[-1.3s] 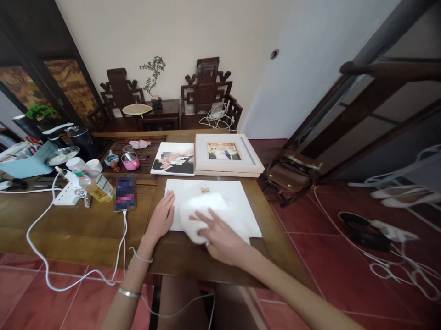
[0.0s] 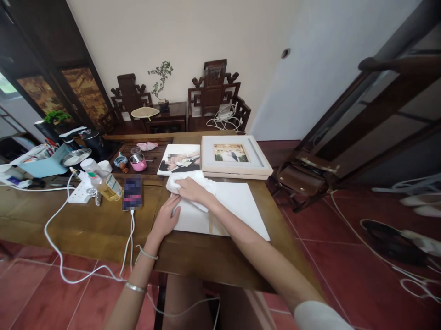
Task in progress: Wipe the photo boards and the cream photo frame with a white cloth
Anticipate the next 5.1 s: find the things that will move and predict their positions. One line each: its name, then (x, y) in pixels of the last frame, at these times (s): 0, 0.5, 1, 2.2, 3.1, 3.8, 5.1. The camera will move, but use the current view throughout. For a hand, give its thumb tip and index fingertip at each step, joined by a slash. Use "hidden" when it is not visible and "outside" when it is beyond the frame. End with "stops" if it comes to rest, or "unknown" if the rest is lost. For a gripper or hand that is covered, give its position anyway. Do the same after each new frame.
white cloth: (189, 186) (251, 200) (246, 198) (251, 203) (234, 211) (221, 198) (210, 205)
right hand: (183, 189)/(178, 191) (250, 215)/(240, 216) (249, 212)/(239, 215) (244, 217)/(234, 218) (229, 235)/(219, 233) (208, 216)/(199, 207) (205, 222)/(194, 216)

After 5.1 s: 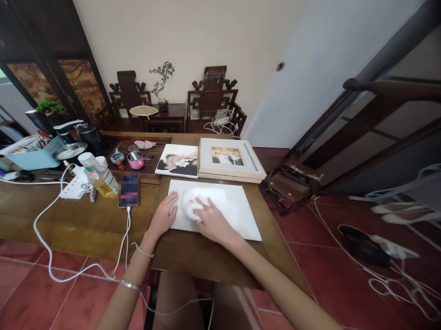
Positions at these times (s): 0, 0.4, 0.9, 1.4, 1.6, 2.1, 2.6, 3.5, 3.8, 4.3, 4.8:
white cloth: (206, 205) (192, 213) (197, 192) (229, 188) (245, 201) (246, 210) (245, 223) (239, 218) (227, 190) (224, 217) (213, 214)
left hand: (178, 206)/(182, 196) (169, 198)/(172, 187) (176, 205)/(182, 196) stops
right hand: (201, 221)/(191, 216) (189, 234)/(180, 234) (193, 190)/(189, 193) (225, 183)/(223, 184) (245, 205)/(241, 207) (246, 220)/(238, 223) (251, 248)/(242, 252) (257, 252)/(231, 246) (226, 207)/(210, 196) (239, 241)/(214, 236) (218, 240)/(198, 231)

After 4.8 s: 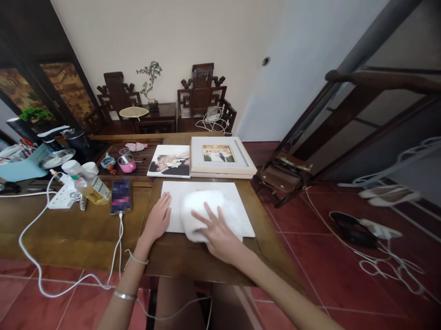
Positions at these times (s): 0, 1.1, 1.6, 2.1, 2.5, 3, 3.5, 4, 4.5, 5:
white cloth: (207, 214) (203, 201) (194, 228) (180, 186) (232, 188) (236, 212) (228, 197) (226, 201) (214, 232) (204, 188)
left hand: (171, 208)/(174, 196) (171, 208)/(174, 196) (164, 203)/(166, 190) (171, 208)/(175, 198) stops
right hand: (213, 239)/(193, 232) (203, 222)/(188, 212) (197, 252)/(180, 249) (178, 196)/(165, 194) (235, 203)/(219, 194) (250, 239)/(225, 232) (238, 219)/(217, 211) (230, 220)/(210, 209) (215, 258)/(196, 249) (201, 204)/(188, 194)

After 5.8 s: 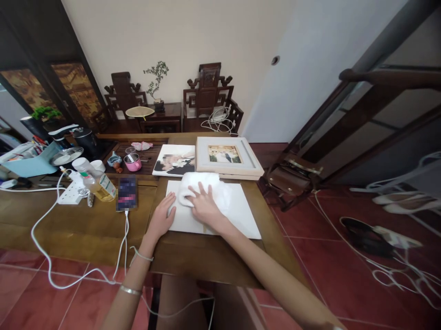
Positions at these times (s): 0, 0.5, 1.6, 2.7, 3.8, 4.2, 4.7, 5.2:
white cloth: (202, 190) (210, 204) (193, 188) (243, 212) (219, 190) (228, 237) (214, 201) (209, 204)
right hand: (195, 209)/(186, 199) (219, 234)/(198, 224) (188, 197)/(179, 194) (259, 237)/(235, 231) (217, 209)/(203, 199) (237, 264)/(213, 256) (211, 223)/(197, 212) (211, 226)/(195, 215)

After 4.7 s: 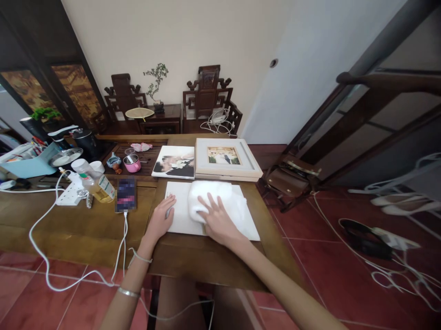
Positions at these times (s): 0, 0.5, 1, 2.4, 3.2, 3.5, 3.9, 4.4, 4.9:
white cloth: (214, 202) (208, 205) (208, 237) (187, 189) (250, 240) (237, 206) (243, 208) (238, 198) (249, 239)
right hand: (210, 224)/(196, 213) (210, 227)/(194, 216) (208, 263)/(189, 252) (182, 197)/(172, 194) (269, 271)/(239, 263) (247, 228)/(227, 220) (252, 230)/(232, 223) (252, 218)/(233, 214) (271, 268)/(242, 260)

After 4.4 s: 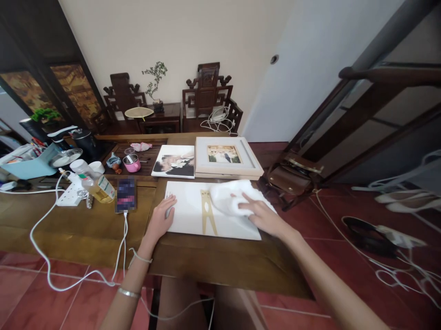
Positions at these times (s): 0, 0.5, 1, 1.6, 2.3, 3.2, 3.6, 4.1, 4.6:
white cloth: (238, 197) (249, 239) (220, 193) (224, 202) (211, 221) (201, 193) (192, 219) (193, 187) (222, 189)
left hand: (174, 208)/(180, 201) (174, 209)/(180, 201) (174, 208)/(180, 201) (174, 208)/(180, 201) (174, 208)/(180, 200) (175, 207)/(177, 194) (165, 203)/(169, 189) (174, 207)/(180, 200) (173, 208)/(179, 200)
right hand: (252, 217)/(234, 213) (271, 267)/(242, 259) (215, 212)/(200, 202) (229, 221)/(209, 212) (217, 245)/(197, 238) (202, 210)/(188, 202) (186, 242)/(173, 237) (188, 200)/(177, 196) (221, 192)/(211, 187)

